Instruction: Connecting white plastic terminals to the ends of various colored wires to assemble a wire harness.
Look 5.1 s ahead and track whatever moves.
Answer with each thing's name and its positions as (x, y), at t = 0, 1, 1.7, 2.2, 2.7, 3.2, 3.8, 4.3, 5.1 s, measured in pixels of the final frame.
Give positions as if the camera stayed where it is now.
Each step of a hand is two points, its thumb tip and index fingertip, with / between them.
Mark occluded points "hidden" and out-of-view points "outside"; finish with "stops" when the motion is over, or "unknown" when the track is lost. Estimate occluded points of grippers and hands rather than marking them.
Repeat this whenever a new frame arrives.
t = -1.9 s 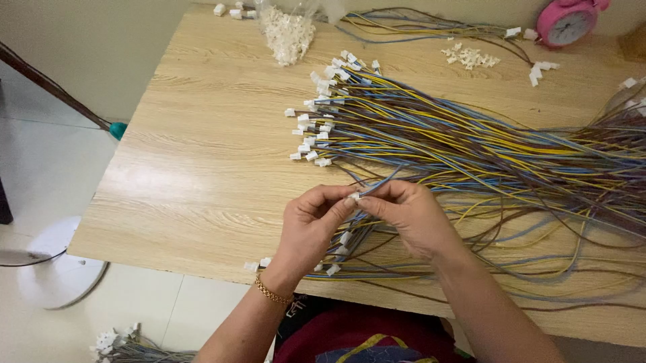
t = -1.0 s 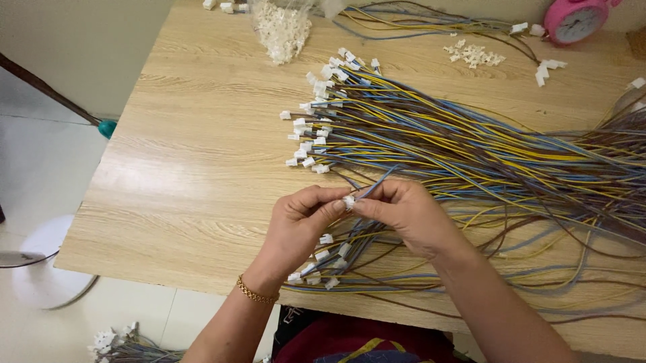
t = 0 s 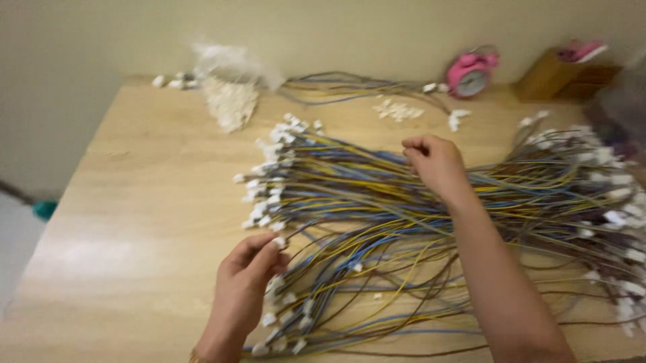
wire harness with white connectors: (292, 236) (286, 214) (291, 229) (307, 238) (315, 245) (310, 245) (313, 246) (314, 247) hidden
small white plastic clip: hidden hidden (294, 265) (301, 253) hidden hidden hidden hidden hidden
left hand: (272, 245)/(276, 238) (267, 221)/(273, 215) (272, 239)/(275, 228) (287, 252)/(290, 237) (295, 262)/(299, 248) (290, 257)/(292, 242) (293, 260)/(295, 245) (290, 260)/(293, 247) (262, 257)/(261, 254)
right hand: (407, 152)/(404, 146) (403, 116)/(407, 125) (302, 266)/(293, 259) (306, 255)/(301, 250) (303, 260)/(300, 252) (308, 258)/(299, 252) (310, 258)/(303, 254) (310, 262)/(302, 261) (381, 118)/(385, 110)

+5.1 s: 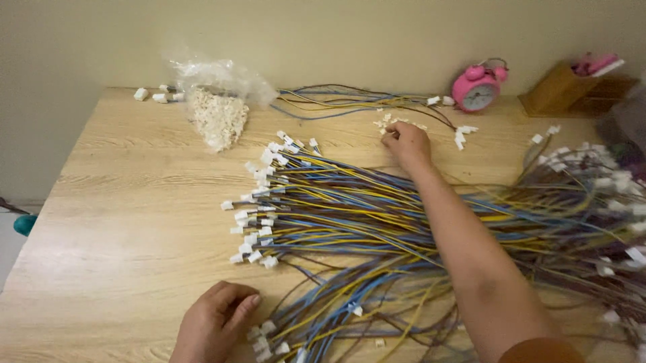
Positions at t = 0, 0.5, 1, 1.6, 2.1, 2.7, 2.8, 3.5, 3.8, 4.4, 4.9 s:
wire harness with white connectors: hidden hidden (263, 249) (260, 249) (289, 296) (289, 314) (289, 313) (311, 313) (316, 314) (311, 315) (311, 319)
small white plastic clip: hidden hidden (397, 190) (373, 272) (312, 327) (303, 332) (299, 331) hidden hidden hidden hidden
left hand: (256, 302)/(256, 296) (267, 268)/(262, 255) (265, 266)/(260, 257) (251, 257)/(247, 247) (259, 303)/(269, 289) (274, 316)/(275, 309) (270, 317)/(272, 309) (283, 324)/(291, 315) (292, 327)/(298, 316) (282, 326)/(291, 315) (285, 330)/(292, 320)
right hand: (384, 139)/(388, 129) (388, 130)/(393, 132) (406, 183)/(396, 183) (385, 274)/(376, 264) (316, 338)/(308, 320) (303, 341)/(299, 321) (299, 341)/(297, 323) (307, 324)/(303, 311) (309, 324)/(307, 310) (306, 328)/(299, 319) (302, 338)/(294, 324)

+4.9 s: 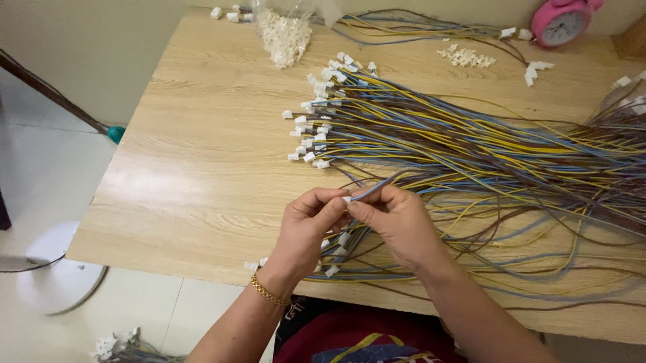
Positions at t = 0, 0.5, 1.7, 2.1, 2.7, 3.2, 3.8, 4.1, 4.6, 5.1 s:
wire harness with white connectors: (363, 195) (350, 183) (334, 175) (332, 169) (346, 175) (355, 184) (353, 187) stops
small white plastic clip: hidden hidden (455, 65) (394, 157) (347, 192) (347, 194) hidden hidden hidden hidden
left hand: (340, 201)/(346, 196) (325, 183)/(334, 181) (311, 176)/(318, 174) (307, 167)/(315, 169) (324, 187)/(326, 178) (331, 193)/(338, 186) (331, 194)/(336, 186) (330, 195)/(335, 186) (334, 196)/(338, 191) (323, 192)/(331, 188)
right hand: (354, 206)/(348, 197) (426, 153)/(416, 151) (463, 66)/(459, 61) (402, 153)/(391, 148) (356, 191)/(346, 186) (357, 191)/(347, 190) (351, 198)/(346, 191) (351, 200)/(345, 193) (348, 201)/(344, 194) (353, 199)/(343, 192)

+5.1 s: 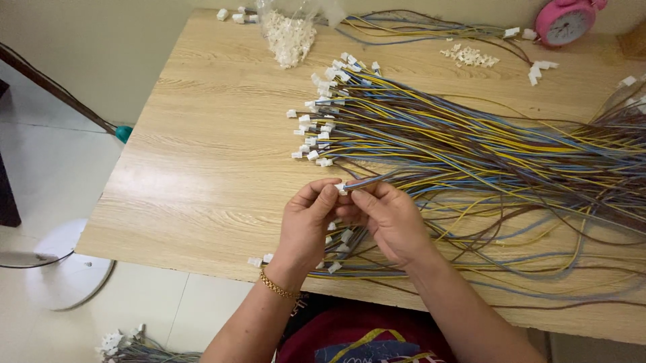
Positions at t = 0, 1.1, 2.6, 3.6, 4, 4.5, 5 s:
wire harness with white connectors: (357, 184) (342, 182) hidden hidden hidden hidden hidden
wire harness with white connectors: hidden hidden (330, 148) (351, 163) (357, 166) (369, 176) (377, 177)
left hand: (330, 188)/(337, 184) (316, 184)/(325, 182) (317, 159)/(315, 148) (331, 160)/(339, 155) (340, 170)/(345, 163) (349, 181)/(348, 169) (354, 188)/(356, 179)
right hand: (360, 195)/(349, 187) (362, 202)/(352, 201) (449, 70)/(454, 67) (374, 185)/(367, 176) (366, 188)/(361, 177) (368, 184)/(362, 182) (373, 186)/(369, 179)

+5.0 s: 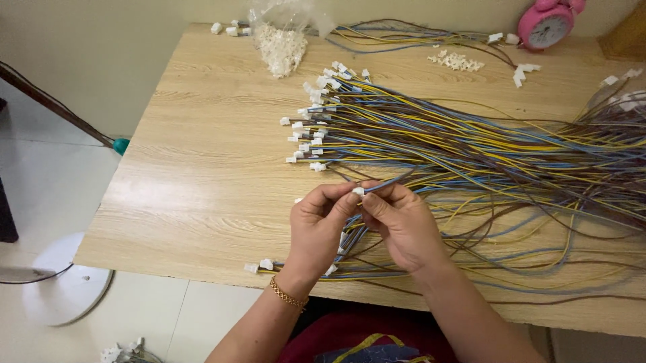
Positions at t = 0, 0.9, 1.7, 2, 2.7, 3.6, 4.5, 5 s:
wire harness with white connectors: (374, 188) (370, 187) (364, 190) (333, 181) (328, 187) (342, 176) (355, 190) (352, 190)
left hand: (353, 198)/(354, 189) (347, 196)/(349, 189) (340, 198)/(343, 192) (315, 189)/(317, 184) (311, 192)/(314, 189) (319, 183)/(322, 177) (335, 198)/(338, 192) (331, 197)/(332, 190)
right hand: (371, 196)/(367, 189) (368, 197)/(360, 191) (370, 205)/(360, 200) (447, 86)/(449, 83) (426, 57)/(431, 60) (354, 198)/(342, 196) (352, 195)/(345, 194) (351, 199)/(347, 201)

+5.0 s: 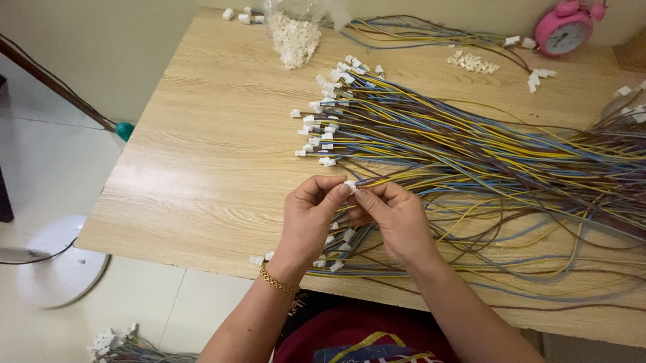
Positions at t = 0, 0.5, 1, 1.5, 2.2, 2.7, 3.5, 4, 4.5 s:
wire harness with white connectors: (365, 183) (358, 192) (330, 200) hidden hidden hidden hidden hidden hidden
wire harness with white connectors: hidden hidden hidden hidden (321, 142) (329, 165) (341, 180) (339, 184) (355, 180)
small white plastic clip: hidden hidden hidden hidden hidden (361, 173) (353, 192) (351, 200) (358, 187)
left hand: (344, 189)/(345, 182) (339, 200)/(341, 196) (302, 169)/(295, 154) (299, 168)/(300, 163) (305, 146)/(310, 139) (309, 161)/(315, 155) (320, 179)/(325, 166) (321, 177)/(327, 169) (339, 186)/(340, 181)
right hand: (364, 193)/(359, 194) (354, 203)/(350, 207) (364, 199)/(364, 193) (460, 44)/(463, 40) (440, 22)/(443, 22) (367, 175)/(361, 167) (357, 200)/(352, 187) (350, 208)/(348, 194) (360, 192)/(356, 186)

